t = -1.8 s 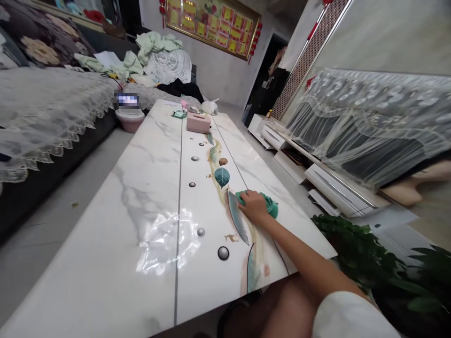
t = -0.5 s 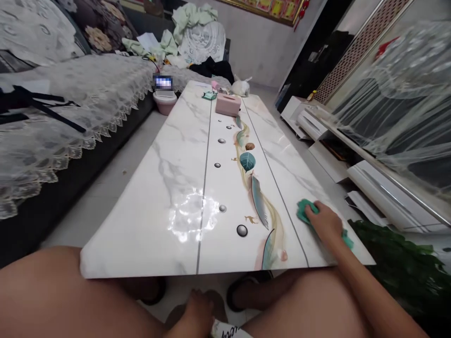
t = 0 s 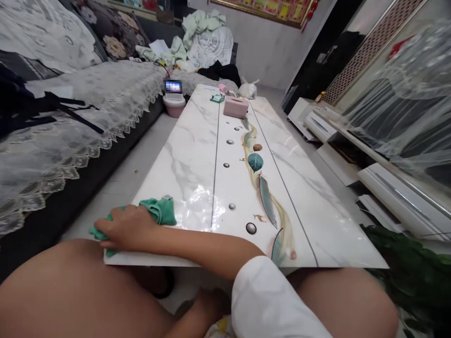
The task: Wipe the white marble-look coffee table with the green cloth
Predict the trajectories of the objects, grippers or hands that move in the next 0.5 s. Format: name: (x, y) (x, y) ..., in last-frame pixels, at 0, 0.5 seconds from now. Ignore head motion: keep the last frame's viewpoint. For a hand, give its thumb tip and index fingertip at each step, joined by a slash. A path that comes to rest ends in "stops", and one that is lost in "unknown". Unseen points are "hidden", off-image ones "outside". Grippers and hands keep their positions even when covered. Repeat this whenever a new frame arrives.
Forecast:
green cloth: (141, 218) (349, 222)
right hand: (94, 240)/(104, 223) (341, 212)/(345, 213)

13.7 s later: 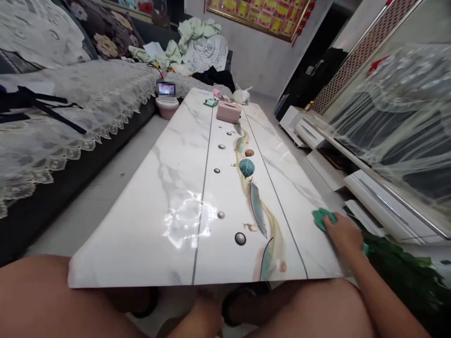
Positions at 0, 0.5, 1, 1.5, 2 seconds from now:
green cloth: (331, 224) (270, 204) (170, 236) (333, 240) (293, 221)
left hand: (222, 320)/(220, 306) (226, 332)/(224, 317) (218, 327)/(216, 306) (221, 325)/(216, 307) unknown
right hand: (322, 215)/(324, 217) (258, 193)/(260, 193) (145, 254)/(156, 239) (334, 232)/(331, 231) (284, 203)/(285, 204)

